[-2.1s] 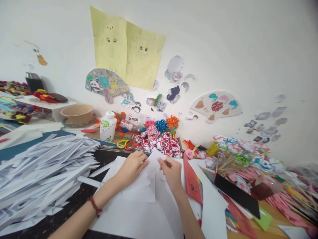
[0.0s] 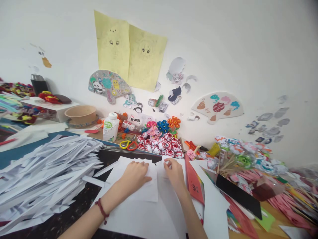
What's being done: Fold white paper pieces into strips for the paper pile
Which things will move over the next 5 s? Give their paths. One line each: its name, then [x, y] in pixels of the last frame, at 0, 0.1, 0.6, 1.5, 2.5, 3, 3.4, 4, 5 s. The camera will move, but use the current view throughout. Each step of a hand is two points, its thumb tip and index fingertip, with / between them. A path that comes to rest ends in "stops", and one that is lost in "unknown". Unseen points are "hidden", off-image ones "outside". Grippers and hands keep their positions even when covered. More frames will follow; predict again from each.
white paper piece: [142, 175] [142, 175] [144, 175] [153, 161] [154, 163] [155, 164] [155, 166] [154, 168] [153, 169]
left hand: [149, 178]/[147, 169] [149, 177]/[148, 168] [144, 172]/[147, 168] [146, 155]/[147, 153] [155, 160]/[155, 158] [155, 161]/[155, 162] [155, 159]/[154, 163] stops
right hand: [167, 163]/[165, 161] [167, 163]/[165, 161] [166, 164]/[164, 161] [159, 160]/[160, 169] [160, 161]/[162, 171] [160, 161]/[159, 169] [159, 163]/[158, 171] stops

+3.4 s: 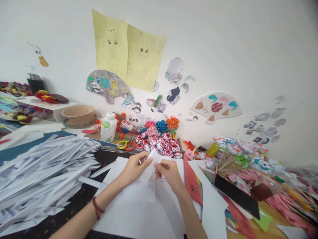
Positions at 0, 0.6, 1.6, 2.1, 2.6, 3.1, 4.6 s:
white paper piece: [150, 166] [149, 168] [149, 169] [149, 171] [148, 170] [147, 172] [148, 174]

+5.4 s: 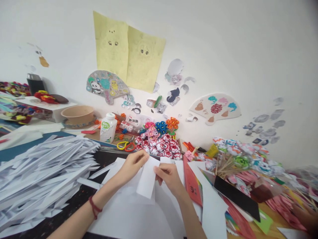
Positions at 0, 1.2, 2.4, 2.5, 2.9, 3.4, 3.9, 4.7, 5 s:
white paper piece: [148, 177] [150, 175] [157, 169] [157, 169] [159, 166] [161, 164] [163, 163] [150, 177] [149, 182]
left hand: [148, 156]/[146, 163] [150, 159]/[141, 168] [153, 166]/[146, 172] [153, 167]/[147, 173] [154, 166]/[148, 174] [155, 166]/[149, 176] [153, 165]/[149, 175] [151, 165]/[150, 172] [151, 168]/[151, 173]
right hand: [155, 167]/[157, 181] [157, 166]/[159, 179] [163, 162]/[167, 174] [164, 161]/[168, 173] [167, 160]/[170, 171] [169, 158]/[173, 169] [170, 158]/[172, 169] [156, 165]/[156, 170] [156, 166]/[154, 170]

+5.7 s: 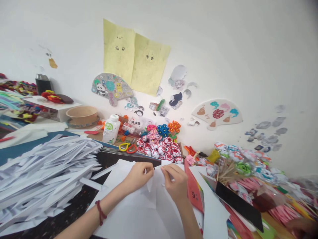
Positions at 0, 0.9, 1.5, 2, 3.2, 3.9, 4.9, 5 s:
white paper piece: [153, 179] [169, 168] [155, 176] [156, 187] [158, 164] stops
left hand: [151, 171]/[151, 177] [146, 164]/[146, 169] [150, 161]/[148, 168] [153, 164]/[153, 171] [151, 159]/[149, 160] [160, 175]/[160, 161] [159, 168]/[165, 163] [159, 169]/[164, 164]
right hand: [165, 169]/[161, 171] [179, 163]/[178, 164] [161, 168]/[158, 169] [158, 171]/[158, 176] [161, 168]/[164, 152] [163, 168]/[164, 152] [160, 168]/[163, 152] [160, 168]/[163, 152]

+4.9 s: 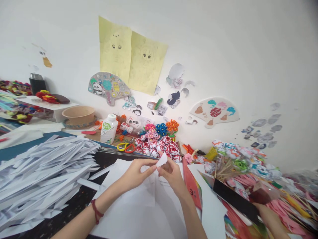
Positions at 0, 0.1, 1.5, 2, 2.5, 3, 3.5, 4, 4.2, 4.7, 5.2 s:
white paper piece: [158, 164] [158, 164] [153, 170] [156, 164] [155, 168] [154, 174] [156, 170] [151, 187] [154, 188] [155, 186] [171, 172]
left hand: [157, 167]/[163, 162] [157, 167]/[162, 163] [153, 165]/[157, 159] [158, 170]/[160, 157] [156, 168]/[153, 169] [153, 166]/[151, 173] [151, 162]/[148, 171] [154, 168]/[154, 174] [154, 171]/[153, 177] [153, 173]/[151, 179] [151, 166]/[151, 172]
right hand: [159, 167]/[161, 151] [158, 167]/[161, 151] [159, 165]/[159, 169] [159, 167]/[157, 168] [158, 167]/[158, 166] [158, 166]/[159, 171] [168, 160]/[167, 168] [157, 165]/[157, 171] [158, 164]/[158, 171] [161, 163]/[163, 173] [182, 159]/[182, 167]

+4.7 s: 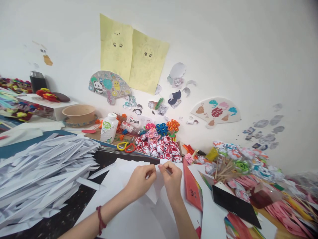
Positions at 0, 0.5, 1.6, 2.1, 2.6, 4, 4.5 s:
white paper piece: [156, 187] [171, 173] [153, 185] [156, 189] [148, 173] [148, 188] [164, 168]
left hand: [154, 173]/[152, 180] [151, 166]/[152, 172] [152, 165]/[149, 170] [152, 167]/[151, 172] [144, 154]/[143, 159] [151, 171]/[152, 175] [145, 168]/[147, 171]
right hand: [161, 164]/[163, 173] [183, 160]/[182, 168] [154, 171]/[152, 175] [154, 172]/[154, 176] [158, 174]/[159, 179] [157, 169]/[154, 175] [173, 164]/[169, 166]

